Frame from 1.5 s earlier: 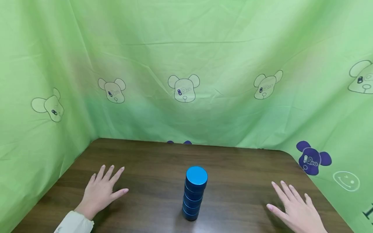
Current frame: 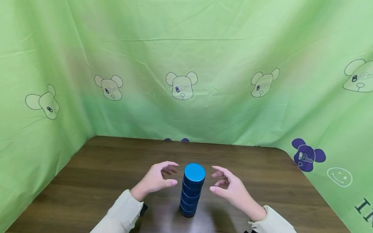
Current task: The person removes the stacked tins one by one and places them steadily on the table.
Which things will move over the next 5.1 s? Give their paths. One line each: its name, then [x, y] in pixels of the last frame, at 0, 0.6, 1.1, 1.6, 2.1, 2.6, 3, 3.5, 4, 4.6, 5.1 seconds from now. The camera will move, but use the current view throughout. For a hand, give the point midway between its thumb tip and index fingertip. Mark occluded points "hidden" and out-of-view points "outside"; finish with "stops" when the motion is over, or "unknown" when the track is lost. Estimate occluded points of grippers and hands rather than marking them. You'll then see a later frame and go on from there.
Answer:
round blue metal tin: [194, 175] [193, 175] [193, 175] [200, 173] [224, 170] [235, 171] [237, 179] [232, 192] [229, 196] [228, 199] [229, 202]
left hand: [188, 174] [203, 183] stops
right hand: [221, 178] [204, 173] [203, 174] [210, 171] [234, 168] [246, 171] [248, 179] [244, 191] [240, 194] [239, 197] [239, 201]

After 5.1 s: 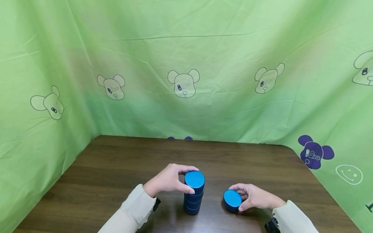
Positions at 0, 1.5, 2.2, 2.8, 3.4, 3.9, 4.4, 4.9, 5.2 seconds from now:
round blue metal tin: [195, 183] [195, 183] [195, 183] [195, 183] [196, 183] [200, 183] [210, 179] [220, 182] [226, 181]
left hand: [207, 181] [206, 184] [205, 188] [204, 190] [203, 191] [204, 189] stops
right hand: [243, 199] [229, 174] [212, 177] [203, 180] [204, 181] [208, 181] [218, 176] [229, 178] [233, 179]

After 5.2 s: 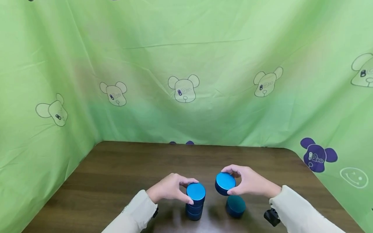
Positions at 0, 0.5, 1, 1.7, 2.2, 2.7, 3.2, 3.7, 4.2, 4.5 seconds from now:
round blue metal tin: [226, 184] [246, 188] [261, 191] [267, 200] [266, 204] [262, 205] [260, 206] stops
right hand: [234, 182] [255, 186] [272, 188] [276, 196] [274, 200] [272, 203] [272, 204] stops

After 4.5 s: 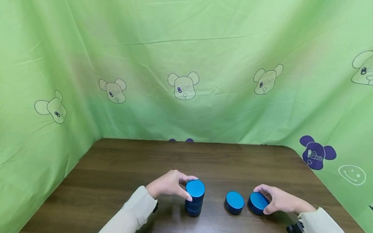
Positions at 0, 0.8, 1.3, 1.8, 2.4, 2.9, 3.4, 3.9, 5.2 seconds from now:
round blue metal tin: [195, 192] [195, 192] [195, 192] [195, 192] [196, 192] [196, 192] [197, 191] [204, 191] [244, 190]
right hand: [269, 202] [268, 195] [253, 182] [217, 181] [206, 188] [205, 190] [206, 190] [213, 190] [252, 188]

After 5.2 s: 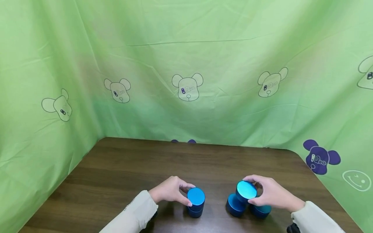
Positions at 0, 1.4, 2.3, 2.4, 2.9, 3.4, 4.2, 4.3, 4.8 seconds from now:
round blue metal tin: [246, 192] [288, 201] [286, 207] [286, 206] [285, 207] [284, 209] stops
right hand: [255, 191] [298, 200] [296, 204] [296, 204] [294, 204] [294, 207] stops

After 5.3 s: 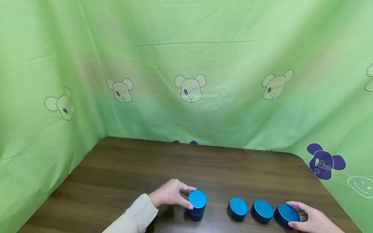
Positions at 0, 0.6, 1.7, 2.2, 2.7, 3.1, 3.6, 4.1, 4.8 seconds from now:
round blue metal tin: [197, 201] [197, 201] [197, 201] [198, 202] [197, 201] [198, 201] [201, 200] [209, 200] [224, 193]
left hand: [205, 199] [200, 195] [201, 204] [202, 207] stops
right hand: [299, 213] [290, 194] [221, 202] [210, 199] [207, 200] [207, 200] [210, 199] [218, 199] [233, 192]

